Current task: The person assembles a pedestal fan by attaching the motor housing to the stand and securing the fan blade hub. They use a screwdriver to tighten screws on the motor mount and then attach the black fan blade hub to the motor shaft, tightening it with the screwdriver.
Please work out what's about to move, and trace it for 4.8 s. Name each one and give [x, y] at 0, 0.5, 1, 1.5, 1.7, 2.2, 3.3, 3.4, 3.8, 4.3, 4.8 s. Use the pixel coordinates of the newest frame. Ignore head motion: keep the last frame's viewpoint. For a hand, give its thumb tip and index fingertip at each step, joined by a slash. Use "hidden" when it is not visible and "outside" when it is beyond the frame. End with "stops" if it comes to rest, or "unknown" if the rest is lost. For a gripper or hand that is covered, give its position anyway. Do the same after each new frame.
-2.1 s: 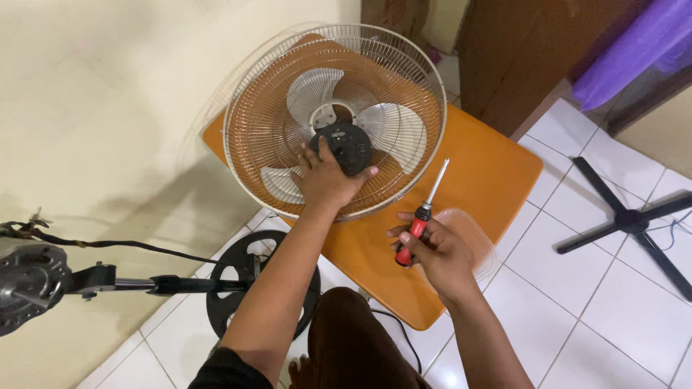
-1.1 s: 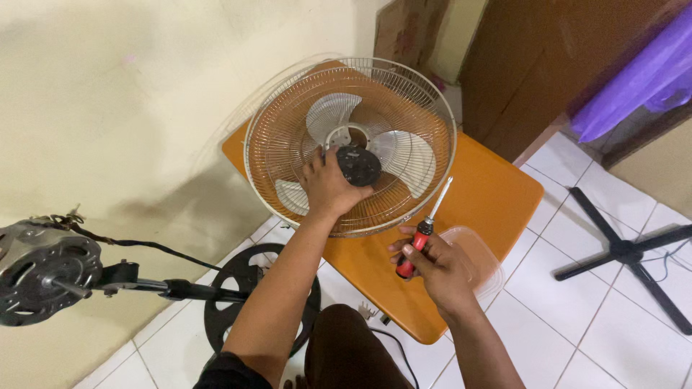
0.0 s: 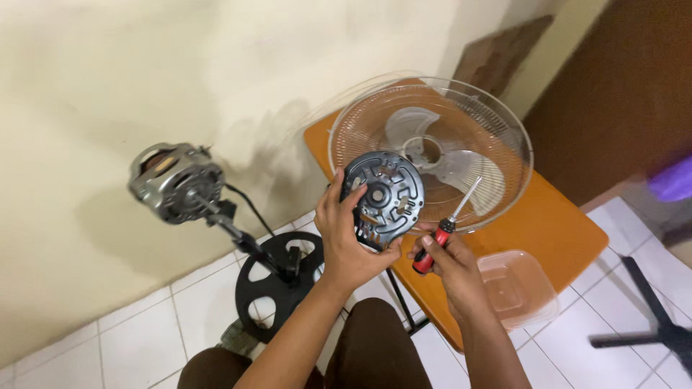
red and black screwdriver: [444, 229] [318, 213] [280, 217] [286, 190] [296, 160] [238, 130] [244, 145] [245, 144] stops
round black perforated motor plate: [382, 196] [269, 224] [237, 247] [243, 224] [224, 202] [228, 188] [207, 190] [206, 189] [205, 186] stops
left hand: [395, 239]/[362, 188] [279, 281]/[204, 255] [199, 311]/[129, 292] [186, 257]/[176, 235] [175, 234]/[163, 218] [180, 216]/[170, 205] [157, 217]/[134, 207] [154, 215]/[128, 205] [155, 211]/[128, 198] [156, 208]/[130, 195] [153, 212]/[125, 193]
right hand: [429, 240]/[422, 230] [298, 240]/[297, 225] [262, 253]/[261, 240] [261, 219]/[264, 217] [270, 184]/[283, 174] [222, 141]/[221, 144] [221, 177]/[233, 167] [222, 174]/[234, 166] [214, 172]/[230, 169] [217, 172]/[233, 170] [219, 175]/[235, 171]

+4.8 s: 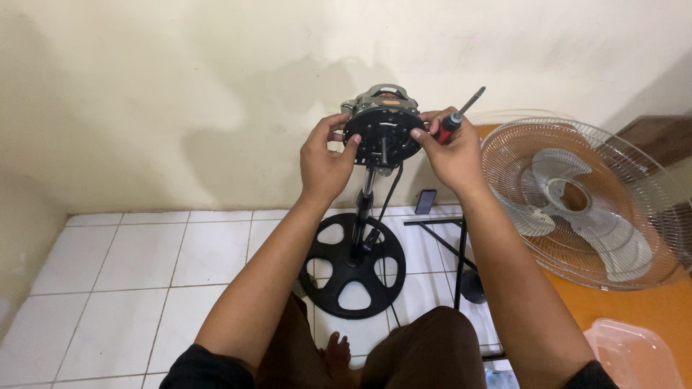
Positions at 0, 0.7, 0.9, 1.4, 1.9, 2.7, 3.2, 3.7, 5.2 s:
red and black screwdriver: [453, 120] [460, 121] [463, 122] [479, 128] [487, 165] [565, 305] [548, 309] [530, 315] [534, 319]
left hand: [357, 137]/[348, 114] [360, 136]/[344, 112] [359, 135]/[343, 110] [361, 132]/[352, 109] [442, 165]/[461, 143] [564, 313]/[577, 296] [549, 311]/[553, 303] [527, 320]/[531, 309] [530, 325]/[536, 314]
right hand: [414, 132]/[432, 133] [418, 134]/[439, 134] [422, 135]/[441, 134] [433, 140]/[453, 140] [482, 163]/[461, 172] [578, 317]/[525, 312] [597, 353]/[590, 342] [575, 343]/[578, 337] [562, 332]/[563, 331]

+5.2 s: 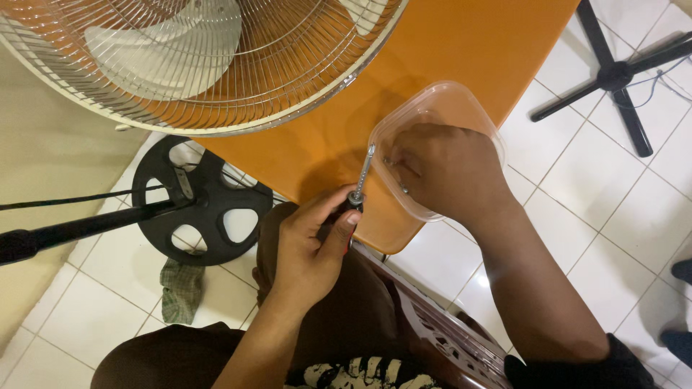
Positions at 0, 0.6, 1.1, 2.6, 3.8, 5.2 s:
red and black screwdriver: [356, 199] [362, 212] [370, 218] outside outside outside
small metal screw: hidden [420, 149] [420, 156] [48, 377] outside outside
left hand: [357, 214]/[355, 187] [361, 221]/[364, 198] [370, 229]/[372, 205] outside outside outside
right hand: [400, 164]/[400, 162] [426, 154]/[424, 141] [430, 159]/[421, 146] [56, 372]/[39, 376] outside unknown

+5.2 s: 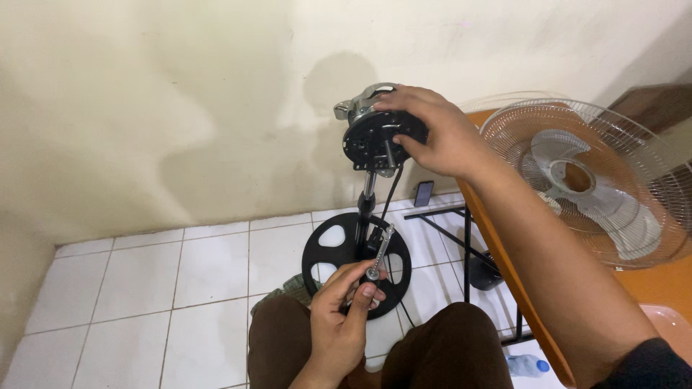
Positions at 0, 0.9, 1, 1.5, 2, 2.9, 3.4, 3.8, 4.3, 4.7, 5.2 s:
red and black screwdriver: [373, 273] [371, 275] [371, 274] [364, 270] [351, 256] [356, 254] [352, 246] [354, 242] stops
round black perforated motor plate: [384, 138] [380, 139] [381, 140] [377, 137] [380, 139] [375, 137] [373, 141] stops
small metal screw: [390, 229] [388, 229] [388, 229] [381, 225] [364, 207] [367, 209] [365, 198] stops
left hand: [373, 282]/[379, 262] [371, 284]/[378, 263] [371, 284]/[377, 262] [364, 280]/[368, 259] [352, 264]/[355, 246] [357, 264]/[359, 245] [354, 254]/[357, 236] [357, 249]/[360, 229] [353, 252]/[354, 234] [352, 249]/[355, 233] [353, 247]/[355, 231]
right hand: [394, 144]/[376, 107] [389, 133]/[378, 105] [390, 133]/[379, 105] [388, 130]/[379, 101] [392, 129]/[385, 103] [386, 128]/[377, 101] [384, 134]/[374, 105] stops

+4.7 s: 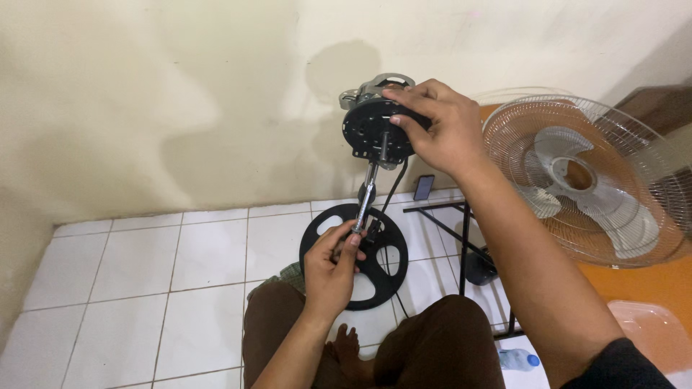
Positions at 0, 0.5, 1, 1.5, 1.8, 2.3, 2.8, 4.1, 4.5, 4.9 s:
red and black screwdriver: [357, 229] [358, 227] [360, 201] [364, 183] [358, 195] [351, 227] [355, 213] [360, 203] stops
round black perforated motor plate: [383, 129] [381, 131] [379, 129] [377, 129] [376, 131] [375, 135] stops
small metal screw: [371, 184] [373, 182] [378, 152] [379, 130] [376, 141] [363, 186] [366, 172] [370, 163] stops
left hand: [358, 237]/[361, 221] [359, 235]/[362, 219] [360, 208]/[362, 190] [359, 188]/[361, 174] [355, 201]/[357, 187] [348, 234]/[350, 221] [354, 218]/[356, 209] [358, 207]/[360, 199] stops

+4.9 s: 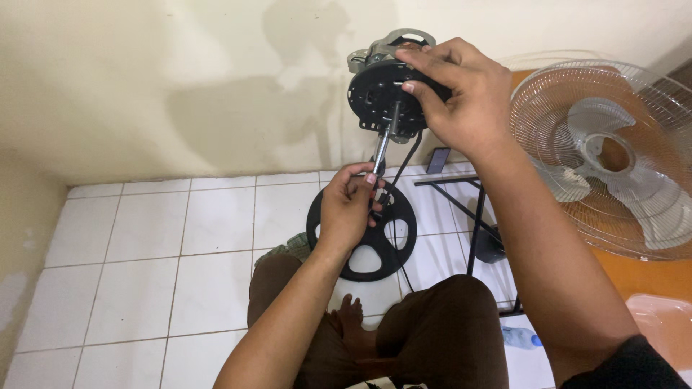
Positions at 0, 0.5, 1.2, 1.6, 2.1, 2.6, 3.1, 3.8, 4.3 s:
left hand: [374, 176]/[377, 167] [372, 172]/[378, 167] [372, 179]/[378, 161] [377, 182]/[363, 166] [372, 183]/[361, 170] [377, 192]/[370, 180] [364, 195]/[360, 177] [373, 195]/[366, 181] [372, 192]/[365, 179]

